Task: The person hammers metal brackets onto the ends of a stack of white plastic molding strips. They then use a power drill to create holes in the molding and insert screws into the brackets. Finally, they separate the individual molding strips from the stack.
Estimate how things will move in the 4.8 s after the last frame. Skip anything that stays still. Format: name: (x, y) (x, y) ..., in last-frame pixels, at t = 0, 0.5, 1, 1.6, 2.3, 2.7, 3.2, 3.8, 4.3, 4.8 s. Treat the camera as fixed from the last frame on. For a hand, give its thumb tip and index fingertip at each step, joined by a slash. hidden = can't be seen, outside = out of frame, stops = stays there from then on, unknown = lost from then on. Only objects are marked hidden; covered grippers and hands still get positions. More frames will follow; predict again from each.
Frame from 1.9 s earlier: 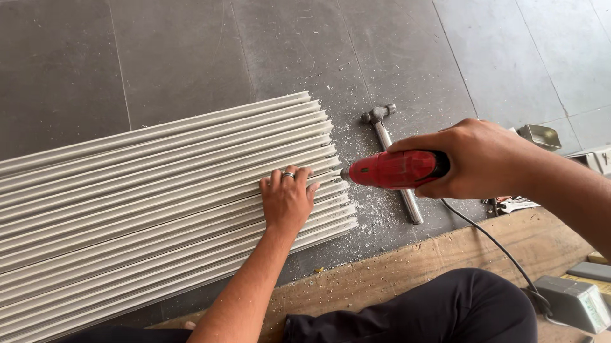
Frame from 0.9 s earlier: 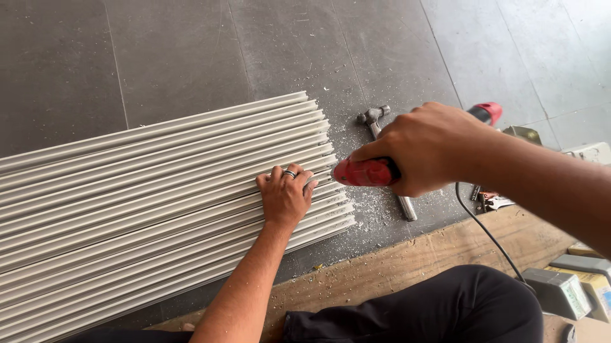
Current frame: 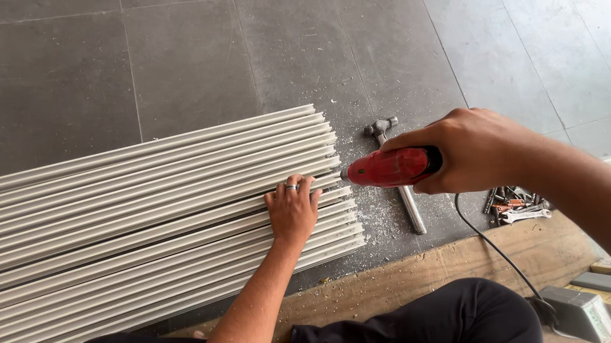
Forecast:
red corded power drill: (393, 167) (393, 176) (408, 202) (400, 204) (390, 216) (385, 215) (401, 202) (420, 166) (396, 183) (388, 176)
bunch of white plastic molding strips: (187, 272) (183, 283) (186, 289) (192, 276) stops
left hand: (319, 191)/(308, 180) (317, 194)/(305, 190) (322, 211)/(313, 205) (323, 212)/(312, 205) (322, 211)/(312, 205) (324, 210)/(315, 203) (323, 211)/(316, 204) (253, 148)/(234, 139) (258, 151)/(236, 144) (261, 154)/(238, 147)
right hand: (413, 190)/(381, 151) (417, 199)/(386, 159) (430, 227)/(396, 184) (420, 222)/(388, 187) (411, 227)/(368, 203) (417, 219)/(366, 208) (422, 221)/(380, 188) (432, 198)/(420, 145) (408, 207)/(387, 164) (404, 200)/(378, 160)

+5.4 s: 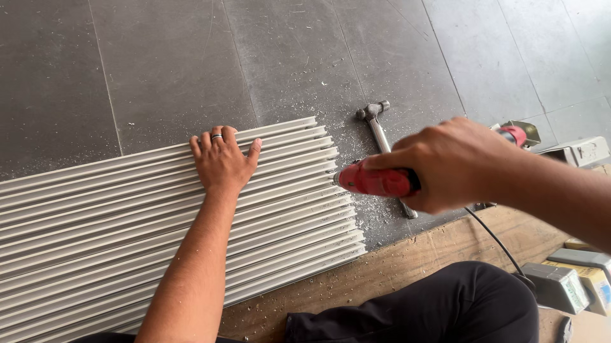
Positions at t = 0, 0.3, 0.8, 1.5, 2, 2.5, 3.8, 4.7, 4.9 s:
red corded power drill: (382, 178) (379, 179) (375, 177) (380, 169) (385, 153) (378, 160) (367, 163) stops
right hand: (405, 187)/(361, 167) (396, 188)/(353, 167) (396, 189)/(349, 164) (392, 190)/(358, 158) (400, 175)/(374, 133) (391, 173)/(358, 144) (389, 172)/(347, 151) (392, 183)/(356, 155) (391, 193)/(359, 155)

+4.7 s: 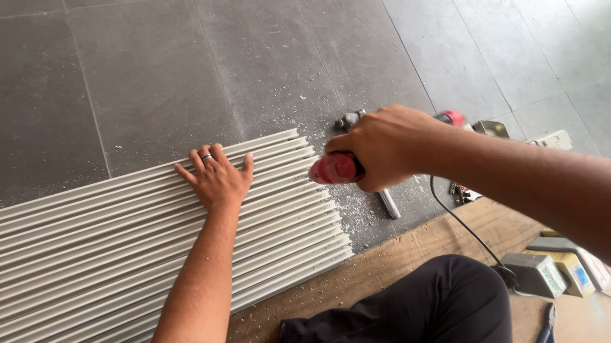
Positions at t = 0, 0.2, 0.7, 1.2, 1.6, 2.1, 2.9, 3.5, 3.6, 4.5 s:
red corded power drill: (343, 167) (346, 164) (347, 164) (332, 164) (347, 164) (358, 144) (349, 153) (337, 146) (334, 145) (338, 150)
right hand: (368, 179)/(333, 156) (368, 188)/(336, 155) (383, 173)/(329, 151) (360, 160)/(325, 161) (376, 173)/(327, 155) (381, 164)/(344, 127) (375, 154)/(324, 142) (369, 142)/(321, 135) (366, 142)/(320, 135) (359, 162)/(325, 137)

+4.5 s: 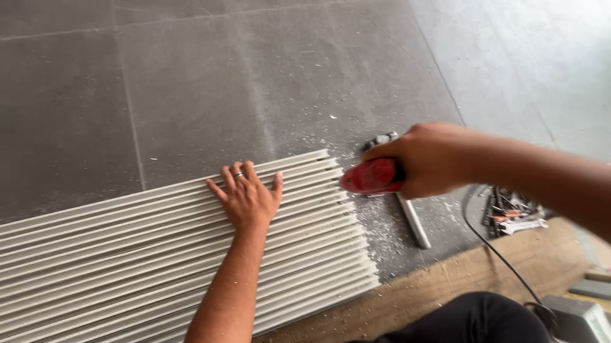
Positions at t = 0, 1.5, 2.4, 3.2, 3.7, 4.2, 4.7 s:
red corded power drill: (376, 175) (383, 169) (390, 167) (381, 167) (373, 156) (377, 153) (379, 157)
right hand: (399, 190)/(363, 161) (405, 175)/(361, 155) (430, 188)/(404, 162) (421, 175)/(387, 153) (411, 161)/(377, 140) (419, 161)/(383, 137) (422, 165)/(387, 143)

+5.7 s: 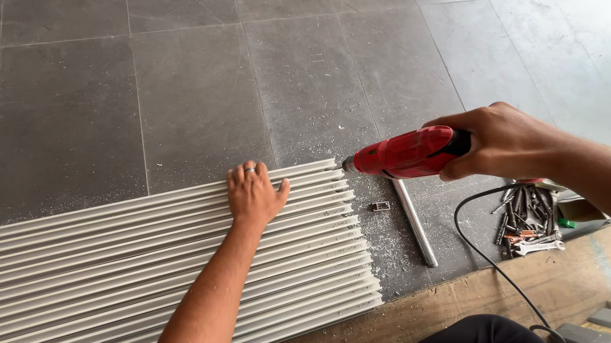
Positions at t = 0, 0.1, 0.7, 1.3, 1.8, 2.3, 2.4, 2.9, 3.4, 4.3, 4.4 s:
red corded power drill: (409, 153) (406, 155) (395, 159) (381, 172) (371, 169) (370, 158) (370, 159) (370, 159) (368, 164) (382, 154) (381, 153)
left hand: (285, 180)/(258, 166) (298, 175)/(278, 156) (314, 181)/(288, 167) (314, 181)/(290, 167) (314, 181)/(290, 164) (312, 177)/(289, 164) stops
right hand: (440, 180)/(427, 130) (433, 180)/(421, 131) (421, 180)/(404, 136) (406, 192)/(365, 156) (393, 177)/(352, 159) (396, 169)/(358, 144) (397, 171)/(358, 147) (404, 166)/(358, 148) (400, 177)/(361, 159) (408, 175)/(377, 144) (407, 174)/(375, 144)

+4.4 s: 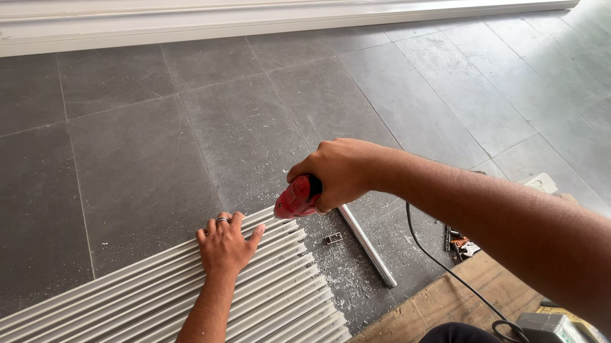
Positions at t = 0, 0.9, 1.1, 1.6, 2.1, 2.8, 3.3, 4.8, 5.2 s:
red corded power drill: (301, 196) (299, 188) (298, 179) (303, 183) (309, 178) (294, 196) (288, 198) (281, 194) (282, 192)
left hand: (260, 227)/(237, 218) (261, 224)/(238, 218) (259, 220)/(237, 216) (252, 214)/(238, 216) stops
right hand: (326, 212)/(296, 188) (316, 206)/(296, 181) (316, 198)/(297, 169) (322, 198)/(301, 168) (325, 195)/(309, 164) (313, 207)/(283, 186) (314, 204)/(277, 189) (309, 188)/(271, 187) (303, 198)/(269, 188)

